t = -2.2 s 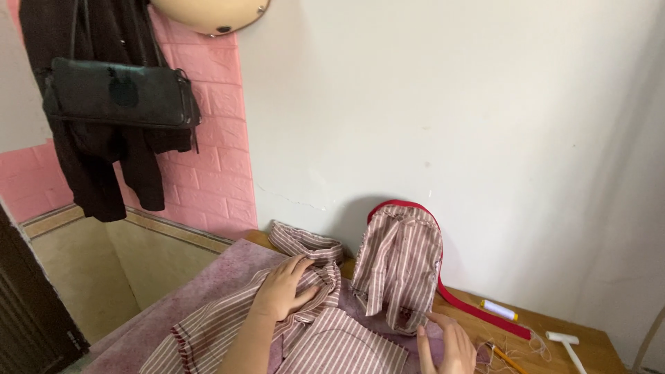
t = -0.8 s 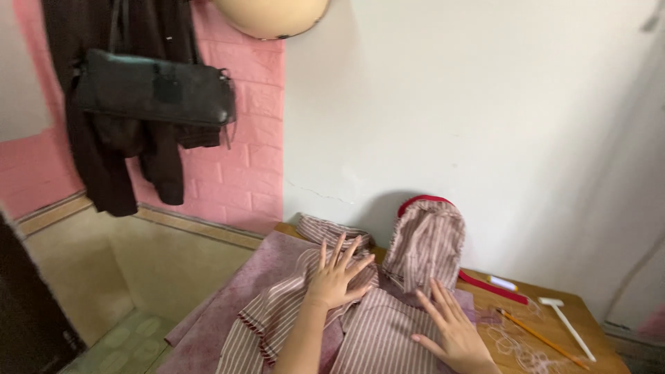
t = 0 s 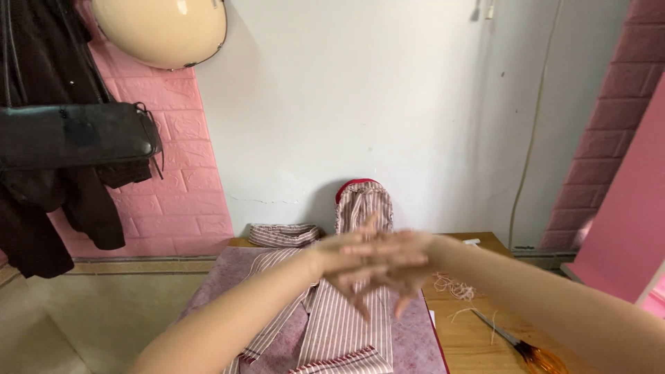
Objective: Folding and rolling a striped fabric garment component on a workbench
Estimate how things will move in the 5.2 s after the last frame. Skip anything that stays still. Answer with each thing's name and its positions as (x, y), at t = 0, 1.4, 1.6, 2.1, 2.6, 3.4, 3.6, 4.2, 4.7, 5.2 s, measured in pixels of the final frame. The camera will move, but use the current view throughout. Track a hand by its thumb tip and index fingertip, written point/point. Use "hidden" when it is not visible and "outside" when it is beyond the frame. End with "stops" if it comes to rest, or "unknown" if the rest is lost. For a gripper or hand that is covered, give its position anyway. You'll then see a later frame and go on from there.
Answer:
striped fabric loop band: (283, 235) (283, 235) (283, 235) (283, 235) (293, 208) (353, 275) (354, 286) (352, 276) (334, 265) (340, 272)
right hand: (326, 310)/(295, 298) (366, 25)/(323, 23) (360, 60)/(312, 39) (345, 174)/(328, 162) (383, 271)/(378, 264) (386, 273)/(363, 279) (370, 282)/(363, 273) (369, 303)/(362, 281) (365, 282)/(355, 262) (361, 289)/(355, 257)

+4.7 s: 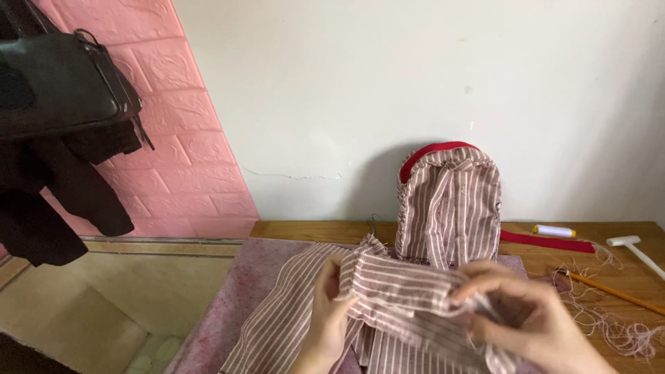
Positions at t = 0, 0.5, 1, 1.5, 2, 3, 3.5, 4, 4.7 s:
striped fabric loop band: (418, 306) (420, 304) (429, 299) (422, 301) (430, 302) (448, 313) (445, 308) (434, 301) (437, 302)
left hand: (363, 293)/(360, 273) (403, 310)/(398, 303) (409, 305)/(402, 305) (414, 320)/(408, 316) (421, 329)/(412, 324) (420, 333)/(412, 323) (419, 327)/(409, 316) (424, 340)/(415, 327) (409, 318)/(402, 326)
right hand: (469, 332)/(454, 301) (450, 322)/(442, 275) (426, 342)/(434, 294) (435, 329)/(428, 298) (439, 324)/(441, 287) (530, 256)/(533, 252) (581, 256)/(566, 247) (447, 335)/(444, 318) (445, 363)/(444, 341)

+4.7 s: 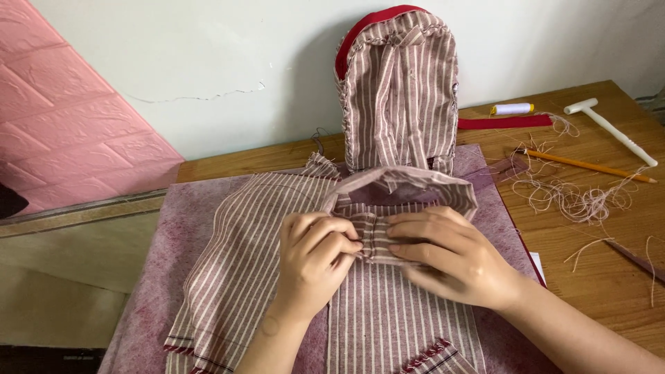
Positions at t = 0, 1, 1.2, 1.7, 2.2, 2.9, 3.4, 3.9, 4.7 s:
striped fabric loop band: (387, 213) (396, 228) (397, 228) (398, 230) (398, 231) (398, 234) (402, 229) (386, 217) (390, 209)
left hand: (358, 236)/(350, 247) (365, 247)/(382, 243) (370, 251)/(373, 251) (365, 247)/(369, 252) (367, 250)/(370, 256) (365, 247)/(367, 252) (358, 247)/(364, 254) (354, 237)/(349, 224) (363, 236)/(353, 207)
right hand: (397, 275)/(394, 254) (394, 255)/(388, 240) (397, 254)/(387, 239) (399, 260)/(388, 244) (398, 268)/(388, 254) (426, 218)/(419, 209) (506, 149)/(519, 117) (399, 310)/(389, 226) (420, 226)/(415, 212)

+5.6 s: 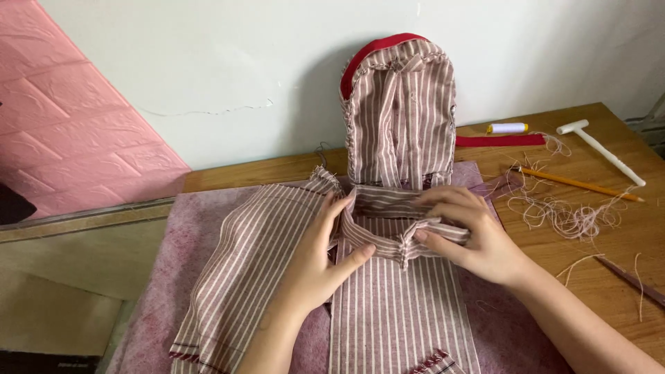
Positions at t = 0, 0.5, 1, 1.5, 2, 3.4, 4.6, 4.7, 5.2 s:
striped fabric loop band: (397, 226) (389, 216) (395, 210) (398, 212) (377, 208) (383, 217) (379, 194) stops
left hand: (379, 250)/(350, 201) (355, 238)/(327, 234) (359, 235)/(327, 223) (370, 250)/(328, 188) (344, 227)/(315, 196) (348, 231)/(311, 223) (331, 222)/(308, 181) (333, 222)/(308, 181) (332, 220)/(328, 192)
right hand: (419, 235)/(425, 230) (411, 249)/(423, 210) (422, 230)/(422, 189) (418, 227)/(430, 178) (422, 227)/(427, 190) (422, 226)/(433, 217) (434, 212)/(437, 185) (433, 214)/(437, 185) (426, 217)/(427, 193)

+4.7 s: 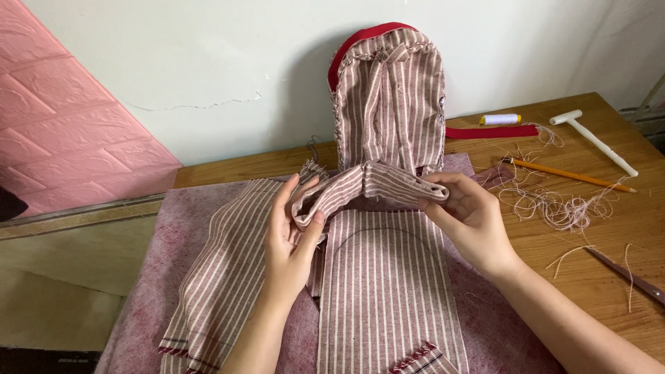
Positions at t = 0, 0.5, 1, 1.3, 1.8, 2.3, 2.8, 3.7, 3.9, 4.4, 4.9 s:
striped fabric loop band: (367, 184) (365, 183) (367, 183) (371, 209) (357, 220) (367, 235) (362, 215) (375, 206) (366, 214) (366, 232) (370, 219)
left hand: (320, 216)/(294, 175) (319, 214)/(314, 186) (333, 220)/(320, 190) (369, 258)/(352, 217) (368, 260)/(351, 206) (352, 248)/(351, 210) (337, 229)/(327, 194) (330, 226)/(324, 192) (352, 240)/(330, 191) (346, 240)/(339, 227) (354, 245)/(333, 199)
right hand: (421, 207)/(425, 177) (416, 210)/(416, 185) (411, 218)/(407, 192) (398, 241)/(396, 212) (383, 261)/(364, 229) (398, 235)/(389, 214) (392, 243)/(385, 201) (402, 227)/(399, 210) (400, 238)/(396, 217) (386, 251)/(379, 211) (396, 236)/(391, 219)

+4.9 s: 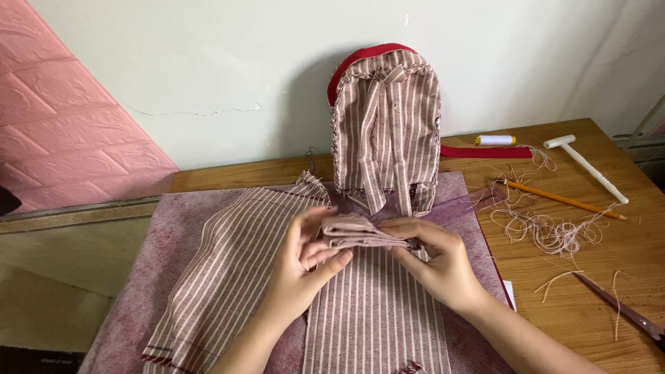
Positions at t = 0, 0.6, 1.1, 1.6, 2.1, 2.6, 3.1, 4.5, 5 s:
striped fabric loop band: (364, 234) (352, 240) (359, 251) (385, 228) (364, 226) (361, 234) (362, 250) (368, 239) (372, 246)
left hand: (347, 259)/(328, 212) (342, 260)/(339, 236) (334, 257)/(353, 244) (342, 261)/(351, 246) (331, 254)/(343, 235) (317, 255)/(331, 243) (327, 260)/(340, 256) (335, 255)/(342, 214) (342, 277)/(342, 215)
right hand: (389, 252)/(384, 235) (372, 278)/(372, 254) (374, 287)/(385, 229) (395, 242)/(406, 192) (385, 262)/(379, 236) (386, 265)/(380, 229) (397, 253)/(380, 239) (408, 220)/(404, 215) (410, 233)/(417, 213)

